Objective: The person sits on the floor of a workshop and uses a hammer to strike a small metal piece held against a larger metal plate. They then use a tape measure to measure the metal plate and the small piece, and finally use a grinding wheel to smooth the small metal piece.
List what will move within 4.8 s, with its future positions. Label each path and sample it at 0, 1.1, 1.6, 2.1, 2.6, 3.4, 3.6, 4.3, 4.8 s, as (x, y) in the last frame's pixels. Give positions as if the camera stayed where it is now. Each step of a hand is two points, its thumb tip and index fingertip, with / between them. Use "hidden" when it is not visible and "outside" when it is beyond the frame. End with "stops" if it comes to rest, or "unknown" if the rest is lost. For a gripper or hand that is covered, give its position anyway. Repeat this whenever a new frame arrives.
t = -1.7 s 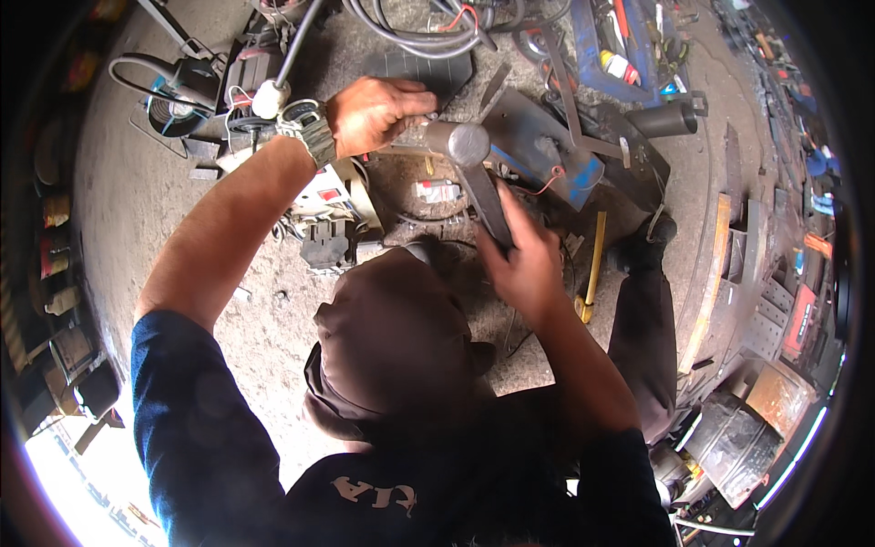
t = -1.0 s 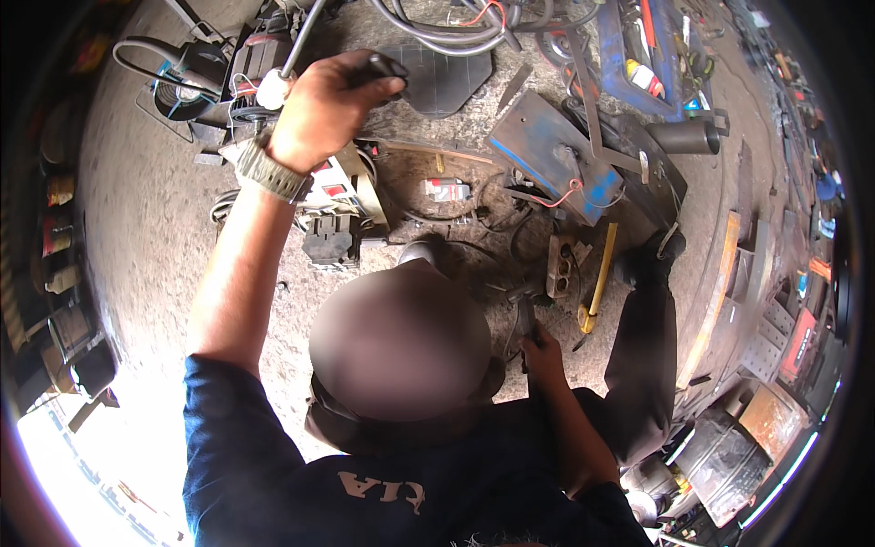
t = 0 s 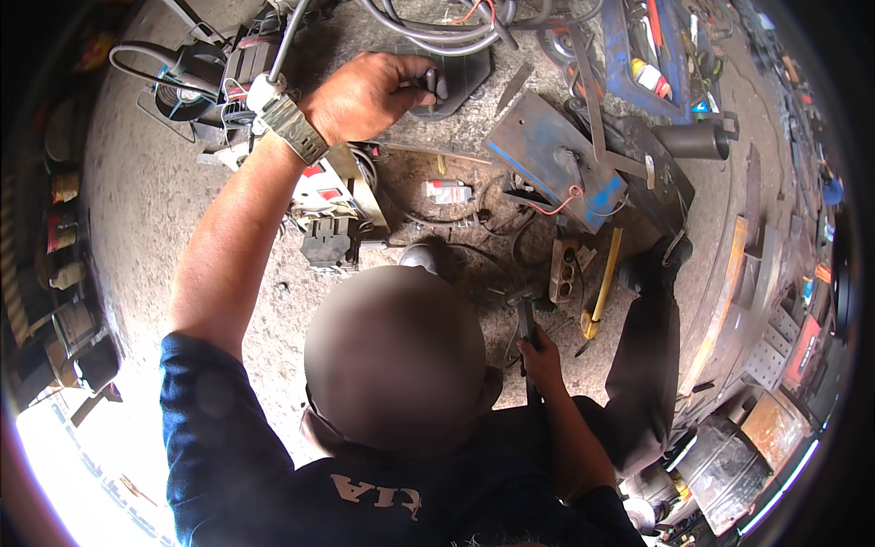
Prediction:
steel hammer: (525, 317) (534, 229) (534, 86) (726, 355) (618, 446) hidden hidden hidden hidden
small dark metal punch: (435, 85) (439, 100) (444, 98) (295, 171) (324, 318) (274, 323) (261, 325) (124, 399) (402, 302)
left hand: (426, 96)/(434, 89) (426, 108)/(444, 92) (427, 110)/(451, 93) (321, 179)/(329, 165) (338, 324)/(334, 310) (295, 308)/(293, 300) (266, 329)/(265, 327) (143, 408)/(146, 371) (419, 301)/(428, 294)
right hand: (520, 343)/(523, 327) (521, 296)/(546, 245) (517, 191)/(545, 117) (694, 404)/(712, 368) (629, 444)/(621, 448) (597, 409)/(594, 404) (583, 380)/(583, 374) (533, 368)/(535, 359) (545, 374)/(544, 367)

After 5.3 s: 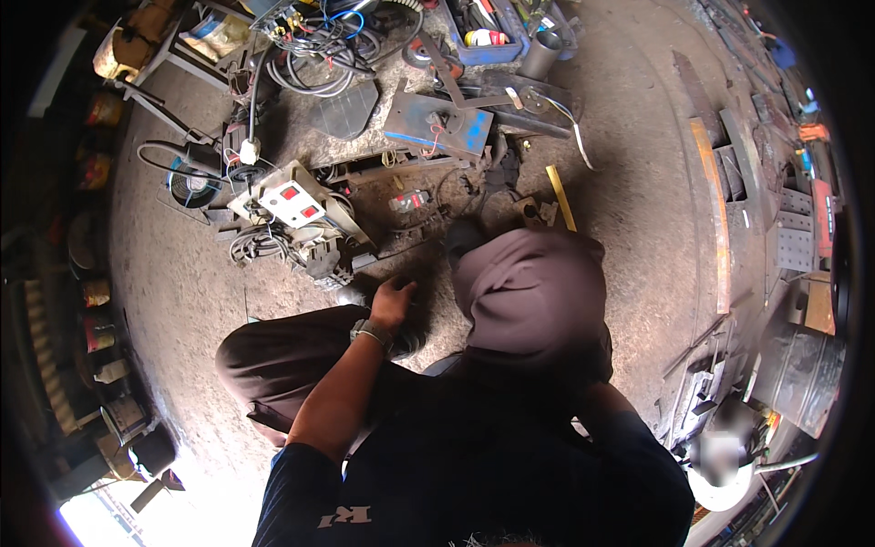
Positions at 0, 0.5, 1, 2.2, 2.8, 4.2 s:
small dark metal punch: (402, 283) (417, 281) (430, 282) (433, 286) (434, 286) (433, 295)
left hand: (413, 285)/(411, 281) (428, 283)/(422, 279) (441, 286)/(435, 282) (444, 291)/(436, 280) (444, 291)/(438, 281) (443, 301)/(438, 289)
right hand: (570, 354)/(568, 350) (583, 320)/(580, 316) (559, 98)/(555, 90) (555, 99)/(559, 89) (557, 93)/(561, 88) (527, 117)/(525, 82)

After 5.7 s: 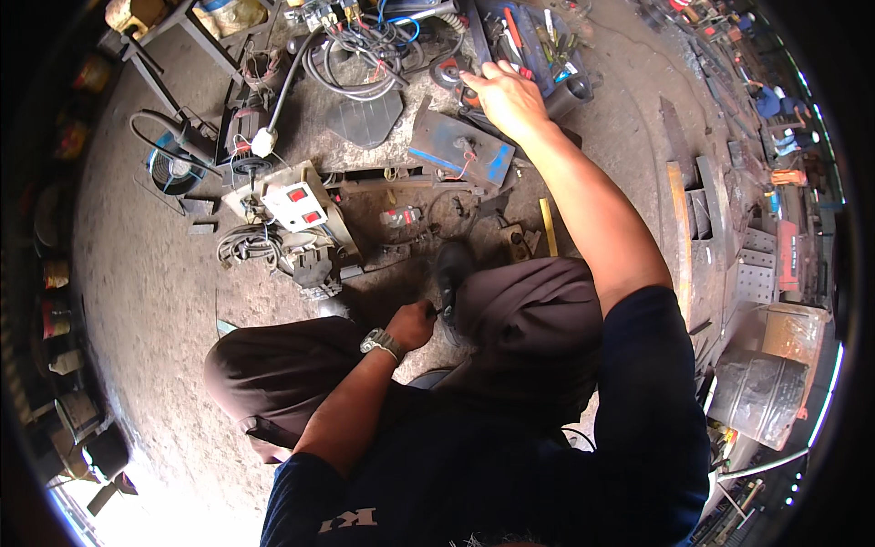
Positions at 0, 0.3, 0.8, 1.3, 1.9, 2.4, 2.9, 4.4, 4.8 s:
L-shaped steel square: (477, 62) (468, 66) (434, 104) stops
right hand: (485, 91)/(466, 73) (461, 97)/(445, 83) (481, 76)/(454, 50) (419, 348)/(374, 307) (420, 309)/(387, 212) (446, 299)/(426, 220) (449, 317)/(428, 241) (441, 313)/(414, 227) (453, 296)/(417, 232)

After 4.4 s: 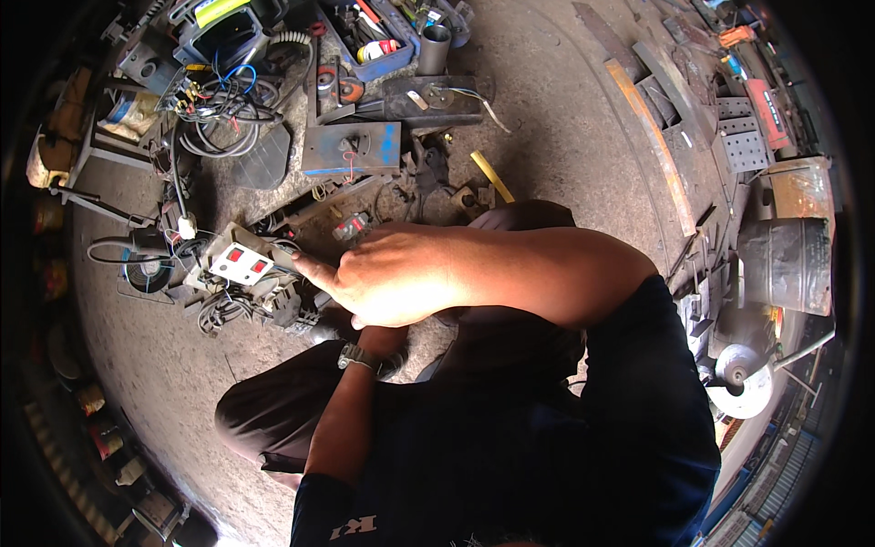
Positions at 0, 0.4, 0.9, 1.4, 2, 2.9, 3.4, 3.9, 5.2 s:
right hand: (363, 317)/(307, 251) (366, 298)/(314, 253) (369, 321)/(316, 251) (368, 320)/(317, 256) (369, 320)/(321, 254) (374, 319)/(327, 256) stops

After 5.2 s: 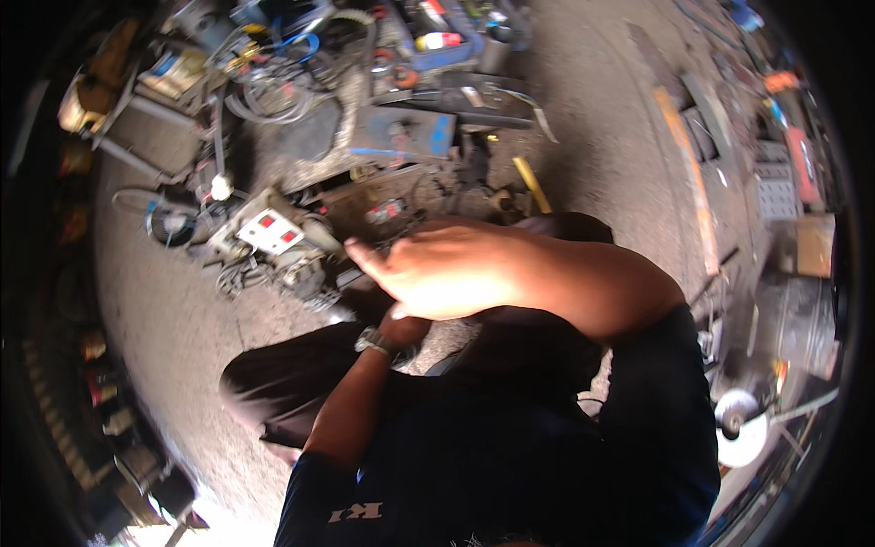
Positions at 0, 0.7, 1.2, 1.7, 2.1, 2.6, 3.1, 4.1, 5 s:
yellow tape measure: (539, 197) (539, 197) (539, 197) (539, 197) (539, 197) (539, 197) (539, 197) (562, 252) (557, 231)
left hand: (431, 312)/(434, 311) (437, 308)/(439, 307) (433, 310)/(437, 310) (432, 310)/(435, 308) (434, 309)/(437, 308) (437, 308)/(438, 307) (436, 309)/(439, 307) (417, 328)/(415, 319) (398, 283)/(397, 271)
right hand: (404, 310)/(364, 241) (409, 310)/(373, 237) (403, 310)/(367, 241) (404, 310)/(368, 240) (402, 308)/(367, 239) (401, 307)/(367, 241) (402, 306)/(369, 241) (549, 228)/(561, 220) (560, 242)/(558, 226)

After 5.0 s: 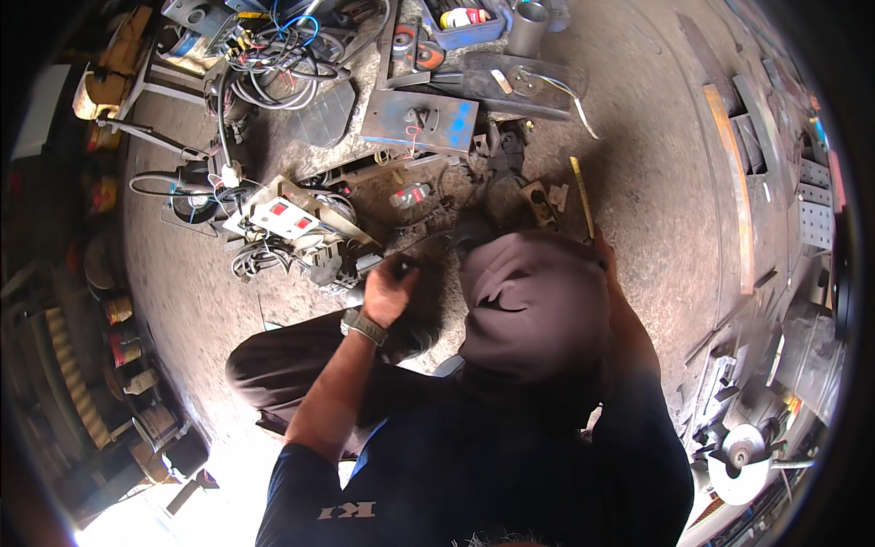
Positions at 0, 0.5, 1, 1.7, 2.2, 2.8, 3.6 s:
small dark metal punch: (403, 268) (385, 134) (409, 103) (406, 90) (403, 88) (410, 81) (408, 80)
yellow tape measure: (591, 230) (637, 202) (627, 176) (648, 216) (641, 218) (627, 214) (620, 210)
left hand: (415, 275)/(414, 263) (400, 135)/(399, 103) (431, 108)/(423, 101) (428, 95)/(424, 88) (426, 94)/(423, 92) (430, 87)/(421, 90) (430, 86)/(422, 89)
right hand: (593, 242)/(593, 224) (638, 188)/(636, 188) (602, 70)/(603, 78) (614, 128)/(616, 141) (591, 147)/(594, 154) (574, 156)/(578, 164) (567, 152)/(573, 167)

